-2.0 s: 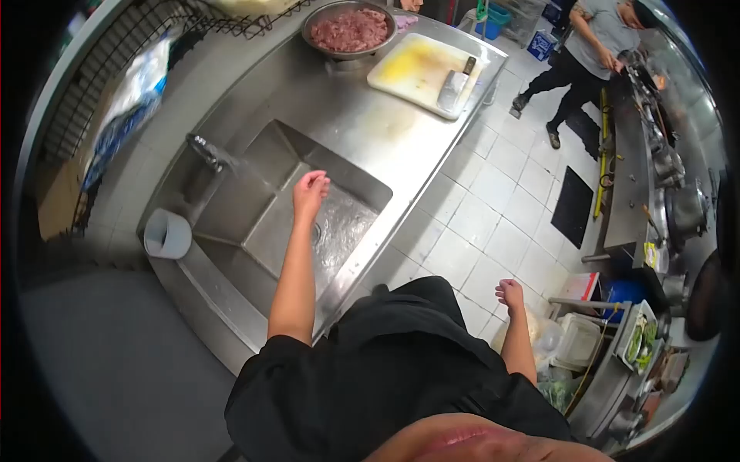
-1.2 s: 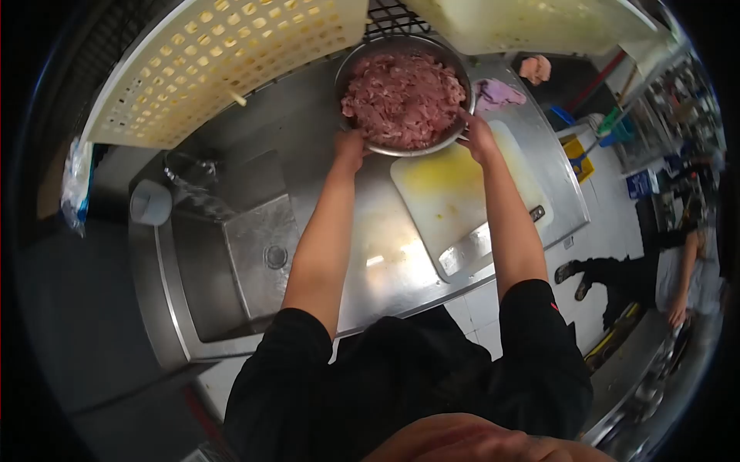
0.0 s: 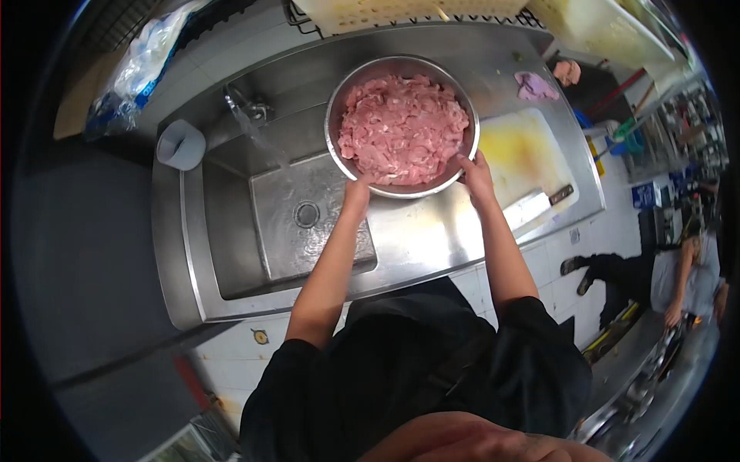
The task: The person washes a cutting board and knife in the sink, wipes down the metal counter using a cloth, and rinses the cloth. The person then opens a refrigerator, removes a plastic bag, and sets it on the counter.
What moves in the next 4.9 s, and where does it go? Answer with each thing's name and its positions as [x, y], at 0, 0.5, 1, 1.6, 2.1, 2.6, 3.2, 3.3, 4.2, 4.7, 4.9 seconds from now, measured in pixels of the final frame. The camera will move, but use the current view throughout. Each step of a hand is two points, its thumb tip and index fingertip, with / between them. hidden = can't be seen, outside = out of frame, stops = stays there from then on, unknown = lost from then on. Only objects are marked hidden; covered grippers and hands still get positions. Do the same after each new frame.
steel colander of raw meat: [402, 127] [420, 144] stops
steel mixing bowl: hidden hidden hidden [491, 231] [465, 192] [453, 185] hidden hidden [477, 370] [451, 344] [422, 328]
empty perforated steel colander: hidden hidden hidden [492, 228] [465, 190] [453, 181] hidden hidden [480, 370] [466, 338] [471, 312]
left hand: [372, 174]/[372, 164] [381, 244]/[384, 228] [468, 251]/[480, 234] [475, 257]/[476, 234] [399, 262]/[408, 245] [418, 271]/[426, 251] [463, 256]/[468, 233] [476, 258]/[482, 237] [439, 321]/[436, 308] [411, 308]/[412, 310] [387, 313]/[385, 305]
right hand: [460, 157]/[462, 147] [426, 307]/[416, 306] [441, 335]/[436, 330] [447, 263]/[442, 254] [442, 186]/[443, 186] [428, 181]/[428, 180] [437, 195]/[437, 191] [427, 189]/[427, 184] [468, 401]/[473, 396] [470, 369]/[473, 363] [491, 331]/[492, 324]

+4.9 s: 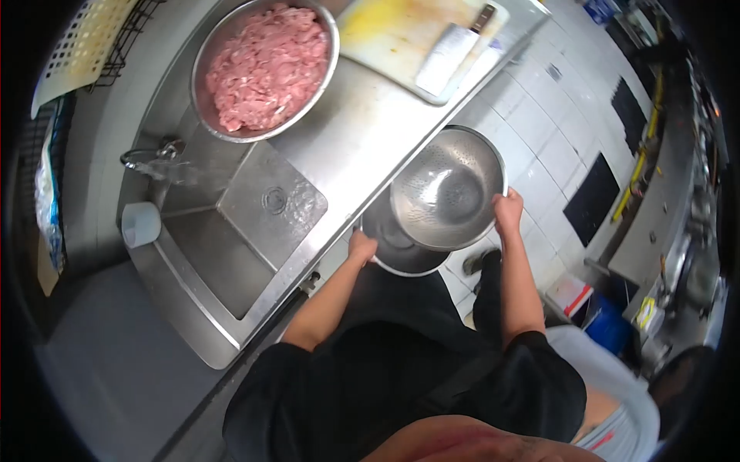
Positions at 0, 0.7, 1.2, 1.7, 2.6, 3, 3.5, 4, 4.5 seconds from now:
steel colander of raw meat: [265, 68] [265, 68] [265, 68] [263, 66] [273, 70] [274, 72] [287, 64] [317, 56] [312, 65]
steel mixing bowl: [402, 237] [356, 267] [422, 233] [504, 165] [378, 36] [324, 31] [328, 49] [344, 64] [338, 53]
left hand: [371, 241]/[368, 235] [338, 309]/[342, 313] [386, 252]/[386, 254] [257, 123]/[261, 116] [249, 141]/[252, 121] [247, 143]/[248, 124] [248, 124]/[253, 116] [260, 97]/[257, 84] [245, 45]/[240, 40]
right hand: [495, 200]/[492, 191] [409, 132]/[406, 132] [468, 205]/[463, 202] [535, 239]/[537, 225] [417, 126]/[465, 80] [361, 110]/[401, 44] [357, 121]/[401, 57] [360, 107]/[425, 55] [326, 54]/[404, 15]

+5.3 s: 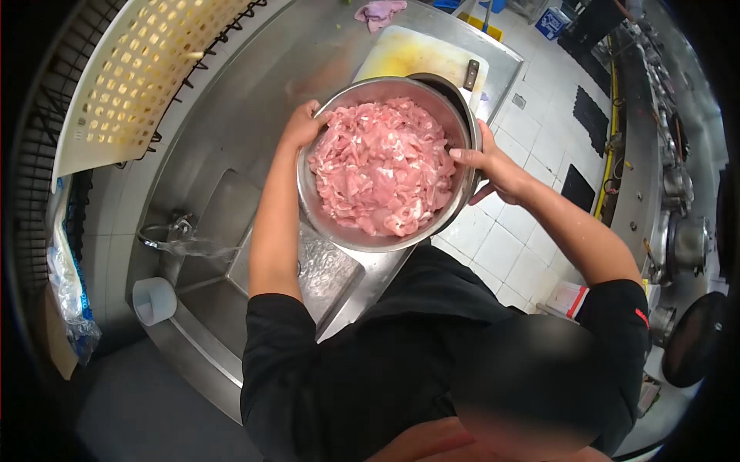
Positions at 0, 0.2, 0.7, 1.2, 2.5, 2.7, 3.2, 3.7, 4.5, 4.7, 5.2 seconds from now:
steel colander of raw meat: [384, 164] [384, 165] [379, 154] [376, 157] [388, 179] [408, 211] [433, 249] [534, 359] [564, 432] [567, 429] [571, 426]
steel mixing bowl: [451, 127] [460, 140] [454, 159] [447, 163] [383, 179] [390, 201] [408, 231] [521, 341] [549, 419] [558, 423] hidden
left hand: [329, 116]/[322, 117] [335, 107]/[324, 108] [345, 84]/[334, 82] [340, 66]/[323, 71] [321, 172]/[317, 174] [330, 193]/[327, 187] [334, 195]/[332, 189] [525, 327]/[523, 319] [584, 415]/[584, 414] [555, 386]/[556, 382] [323, 237]/[316, 230]
right hand: [455, 155]/[475, 124] [472, 168]/[477, 137] [461, 188]/[463, 159] [454, 201]/[443, 183] [446, 186]/[443, 177] [455, 221]/[457, 209] [461, 259]/[458, 257] [526, 374]/[526, 370] [545, 448]/[545, 449] [547, 431]/[546, 431] [468, 320]/[466, 319]

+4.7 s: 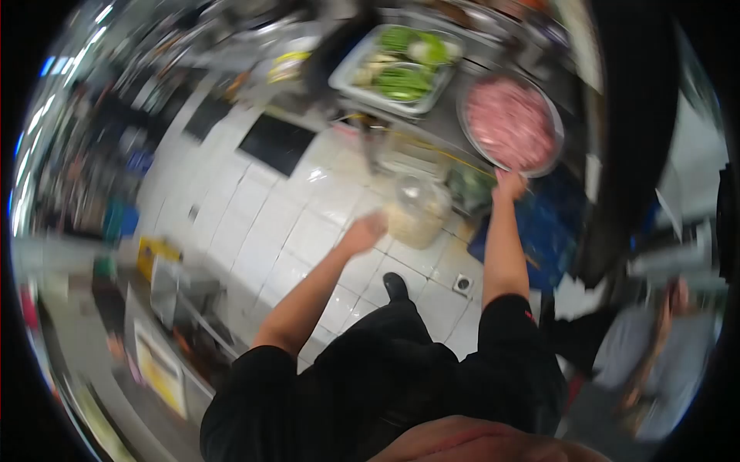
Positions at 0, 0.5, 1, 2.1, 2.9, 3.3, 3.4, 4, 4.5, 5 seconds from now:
steel colander of raw meat: [510, 124] [505, 115] [501, 107] [501, 107] [501, 107] [501, 107] [501, 107] hidden hidden hidden
metal ring stand: outside outside [219, 457] [398, 204] hidden hidden hidden hidden hidden hidden
cleaver with wooden handle: [162, 359] [162, 359] [162, 359] [162, 359] [162, 359] [162, 359] [162, 359] [162, 359] [169, 351] [186, 401]
left hand: [381, 231]/[383, 222] [233, 456]/[233, 456] [216, 449]/[219, 453] [282, 301]/[280, 301] [289, 345]/[291, 348] [267, 350]/[267, 351] [249, 368]/[248, 368] [222, 412]/[214, 416] [242, 459]/outside outside
right hand: [512, 167]/[512, 166] [307, 353]/[309, 352] [272, 399]/[273, 394] [419, 221]/[421, 218] [432, 154]/[430, 153] [350, 279]/[349, 279] [319, 297]/[319, 296] [214, 344]/[214, 339] [151, 348]/[148, 352] [167, 392]/[168, 389]

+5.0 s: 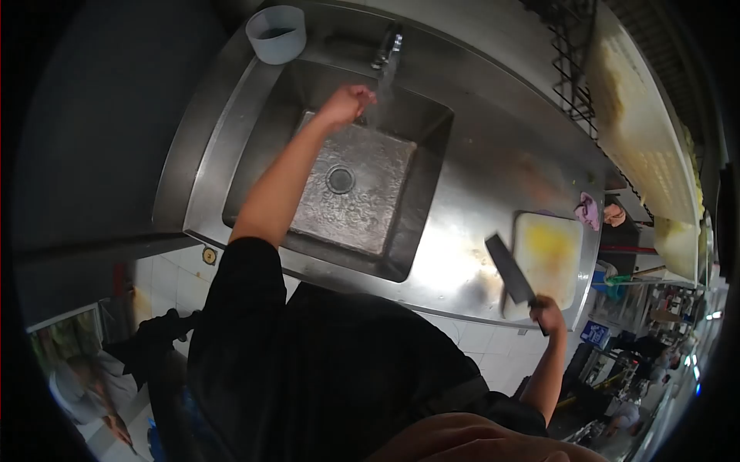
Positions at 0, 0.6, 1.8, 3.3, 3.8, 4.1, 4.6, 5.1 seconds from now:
cleaver with wooden handle: [513, 276] [376, 98] [436, 197] [690, 262] [654, 275] [634, 281] [603, 288] [578, 288]
left hand: [366, 92]/[366, 99] [255, 202]/[256, 214] [361, 90]/[365, 91] [481, 254]/[481, 244] unknown
right hand: [533, 308]/[531, 306] [354, 91]/[354, 92] [444, 259]/[451, 227] [685, 279]/[684, 277] unknown

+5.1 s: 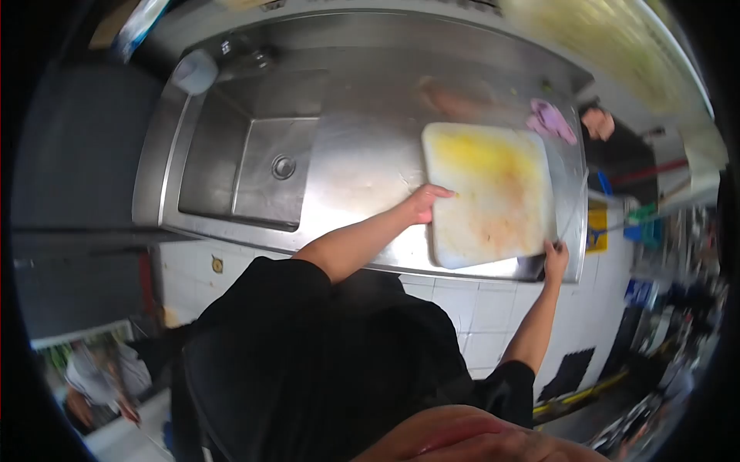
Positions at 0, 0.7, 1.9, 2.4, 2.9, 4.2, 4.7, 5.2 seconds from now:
cleaver with wooden handle: [563, 219] [278, 81] [260, 137] [288, 122] [263, 141] [254, 123] [250, 124] [246, 125]
yellow-stained white cutting board: [488, 194] [183, 160] [260, 138] [255, 144] [255, 145] stops
left hand: [451, 195]/[462, 191] [162, 186]/[169, 175] [250, 150]/[264, 142] [247, 158]/[261, 149] [245, 163]/[263, 153] [247, 159]/[260, 150] [267, 164]/[271, 160] [264, 164]/[270, 159]
right hand: [547, 241]/[550, 242] [277, 95]/[292, 92] [263, 146]/[275, 131] [296, 130]/[299, 126] [271, 147]/[271, 144] [260, 131]/[264, 127] [255, 131]/[261, 127] [252, 132]/[256, 130]

